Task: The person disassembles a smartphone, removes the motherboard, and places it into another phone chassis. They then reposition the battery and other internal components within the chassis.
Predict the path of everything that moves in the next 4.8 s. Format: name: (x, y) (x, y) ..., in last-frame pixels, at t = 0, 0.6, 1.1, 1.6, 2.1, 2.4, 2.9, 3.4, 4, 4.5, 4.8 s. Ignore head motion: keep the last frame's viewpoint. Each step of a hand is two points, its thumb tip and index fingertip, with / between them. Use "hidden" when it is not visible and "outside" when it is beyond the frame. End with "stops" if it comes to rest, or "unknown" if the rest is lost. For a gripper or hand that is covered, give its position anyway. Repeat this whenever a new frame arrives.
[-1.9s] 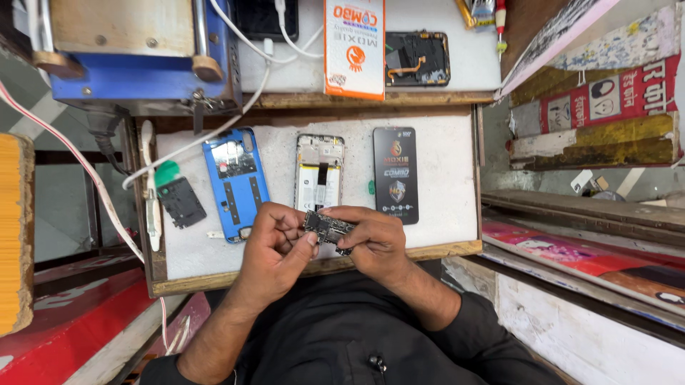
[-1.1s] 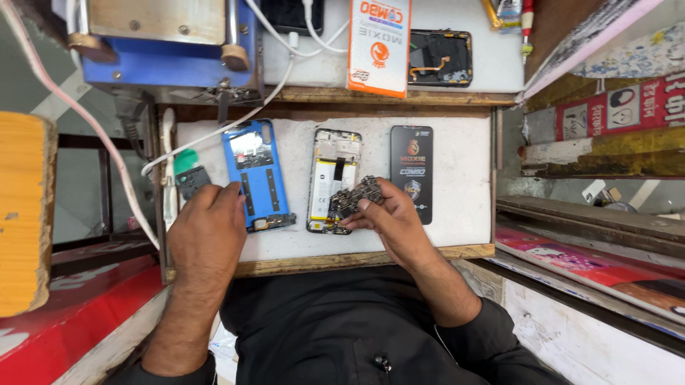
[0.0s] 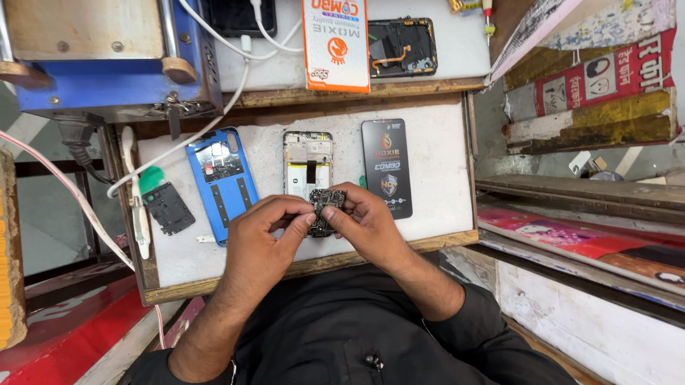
black phone motherboard: (324, 209) (327, 209) (334, 201) (336, 210) (326, 224) (325, 227) (320, 227) (307, 226) (302, 212) (229, 182) (222, 176)
black plastic motherboard cover: (168, 209) (168, 209) (168, 209) (168, 209) (168, 209) (168, 209) (155, 203) (225, 199) stops
metal tweezers: (208, 238) (208, 238) (208, 238) (208, 238) (230, 265) (188, 221) (188, 215) stops
black Moxie replacement screen: (386, 169) (386, 169) (386, 169) (386, 169) (386, 169) (386, 169) (386, 169) (386, 169) (386, 169) (381, 163) (397, 147)
left hand: (312, 216)/(310, 208) (311, 219)/(309, 206) (264, 212)/(261, 196) (211, 251)/(198, 235) (200, 269)/(200, 261) (186, 243)/(175, 241) (173, 203)/(130, 170) (287, 253)/(268, 218) (299, 242)/(281, 203) (238, 211)/(203, 182) (234, 202)/(199, 173)
right hand: (328, 211)/(321, 199) (324, 218)/(324, 205) (332, 208)/(328, 195) (340, 210)/(333, 199) (330, 225)/(322, 216) (330, 226)/(323, 214) (329, 227)/(321, 211) (324, 229)/(318, 210) (320, 224)/(313, 189) (356, 198)/(367, 153) (391, 188)/(399, 136)

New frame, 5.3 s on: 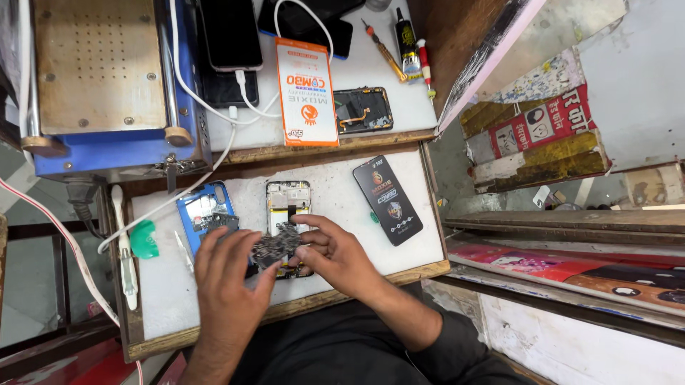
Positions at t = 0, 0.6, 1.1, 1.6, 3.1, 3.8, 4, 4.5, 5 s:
black phone motherboard: (275, 247) (232, 225) (224, 232) stops
phone chassis with white battery: (289, 219) (289, 219) (289, 219) (289, 219) (298, 229) stops
metal tweezers: (184, 251) (184, 251) (184, 251) (172, 254) (201, 256) stops
left hand: (277, 265)/(256, 235) (216, 240)/(210, 230) (165, 255)/(152, 249) (190, 258)/(173, 255) (308, 320)/(316, 279) (308, 288)/(293, 258) (301, 290)/(291, 265) (231, 263)/(220, 248) (235, 251)/(223, 219)
right hand: (304, 254)/(297, 225) (331, 241)/(328, 225) (327, 250)/(322, 240) (328, 250)/(322, 238) (318, 239)/(314, 213) (331, 275)/(324, 249) (330, 273)/(323, 249) (329, 278)/(317, 265) (332, 280)/(329, 277)

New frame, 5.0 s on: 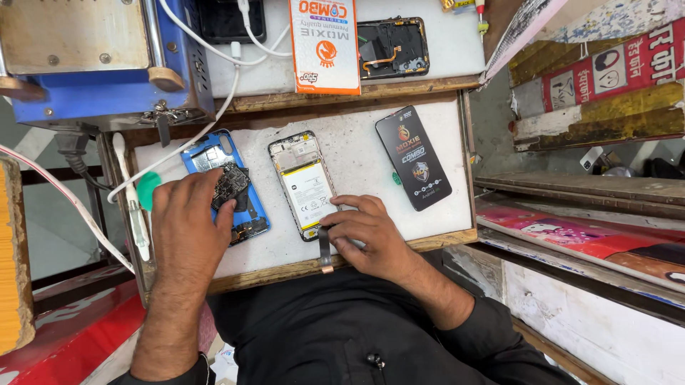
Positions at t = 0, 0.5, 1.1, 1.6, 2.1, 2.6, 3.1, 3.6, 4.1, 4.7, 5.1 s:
black phone motherboard: (230, 184) (303, 151) (305, 146) (308, 144) (305, 147) (302, 150) (298, 150) stops
left hand: (232, 205)/(217, 169) (295, 169)/(295, 141) (297, 170)/(296, 142) (297, 163)/(298, 140) (290, 161)/(292, 136) (281, 167)/(291, 142) (270, 173)/(279, 142) (282, 190)/(292, 165) (284, 189)/(295, 164) (283, 190)/(294, 164) (288, 186)/(292, 165)
right hand: (335, 242)/(332, 238) (332, 238)/(325, 229) (334, 237)/(327, 232) (331, 238)/(324, 231) (332, 239)/(325, 232) (331, 237)/(321, 226) (303, 213)/(293, 179) (302, 217)/(299, 181) (306, 211)/(302, 178) (311, 203)/(308, 175) (313, 203)/(307, 178)

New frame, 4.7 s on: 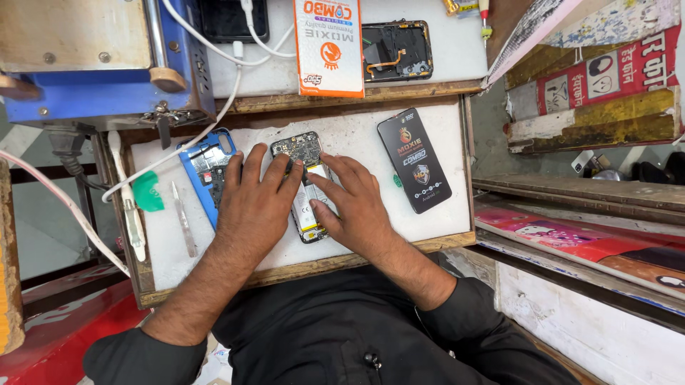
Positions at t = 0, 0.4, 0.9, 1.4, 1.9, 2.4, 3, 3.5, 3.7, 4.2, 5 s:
left hand: (285, 190)/(297, 164) (291, 186)/(295, 165) (275, 198)/(289, 170) (241, 236)/(246, 218) (306, 249)/(303, 231) (311, 250)/(310, 242) (312, 246)/(310, 243) (314, 245)/(313, 239) (310, 240)/(312, 233) (302, 241)/(307, 238) (239, 222)/(235, 221)
right hand: (314, 204)/(311, 175) (315, 204)/(310, 178) (313, 204)/(304, 176) (314, 204)/(304, 176) (326, 198)/(301, 167) (346, 185)/(314, 150) (333, 182)/(306, 161) (339, 183)/(310, 160) (340, 186)/(312, 161) (348, 188)/(316, 155) (346, 219)/(337, 190)

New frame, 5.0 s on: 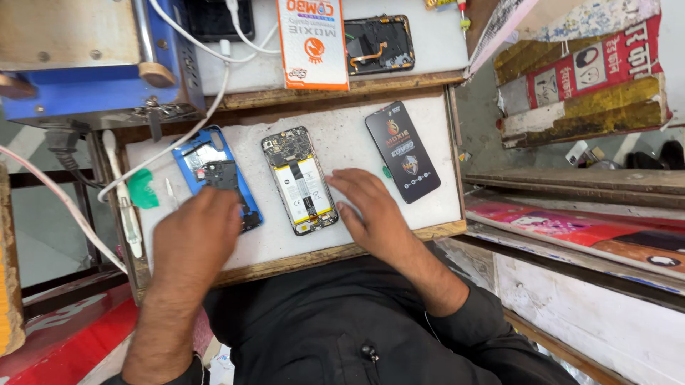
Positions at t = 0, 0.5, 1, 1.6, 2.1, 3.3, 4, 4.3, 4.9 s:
small black loudspeaker module: (250, 220) (250, 220) (250, 220) (250, 220) (240, 220) (221, 202) (237, 207) (242, 209) (256, 207)
left hand: (235, 213)/(230, 211) (275, 234)/(267, 219) (272, 237)/(268, 223) (204, 222)/(194, 211) (235, 225)/(224, 217) (218, 214)/(211, 203) (234, 218)/(221, 197) (229, 215)/(220, 207) (227, 217)/(216, 201)
right hand: (339, 207)/(329, 178) (327, 231)/(327, 195) (309, 231)/(308, 203) (311, 227)/(305, 187) (324, 218)/(319, 192) (248, 200)/(243, 190) (258, 212)/(253, 204) (266, 209)/(262, 202) (279, 211)/(272, 202)

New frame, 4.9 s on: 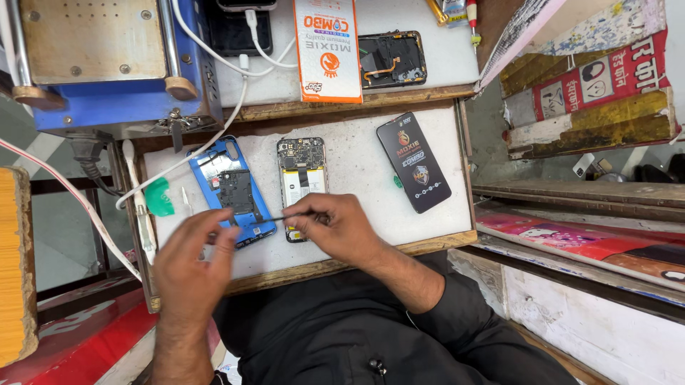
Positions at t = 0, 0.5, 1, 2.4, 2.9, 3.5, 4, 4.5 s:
small black loudspeaker module: (272, 219) (273, 222) (205, 212) (218, 233) (208, 222) stops
left hand: (242, 228)/(232, 213) (243, 234)/(233, 219) (204, 221)/(197, 208) (210, 246)/(201, 237) (288, 250)/(283, 242) (322, 231)/(312, 230) stops
right hand: (292, 222)/(286, 213) (296, 223)/(290, 216) (336, 209)/(328, 207) (346, 240)/(336, 224) (344, 241)/(332, 225) (336, 233)/(337, 227) stops

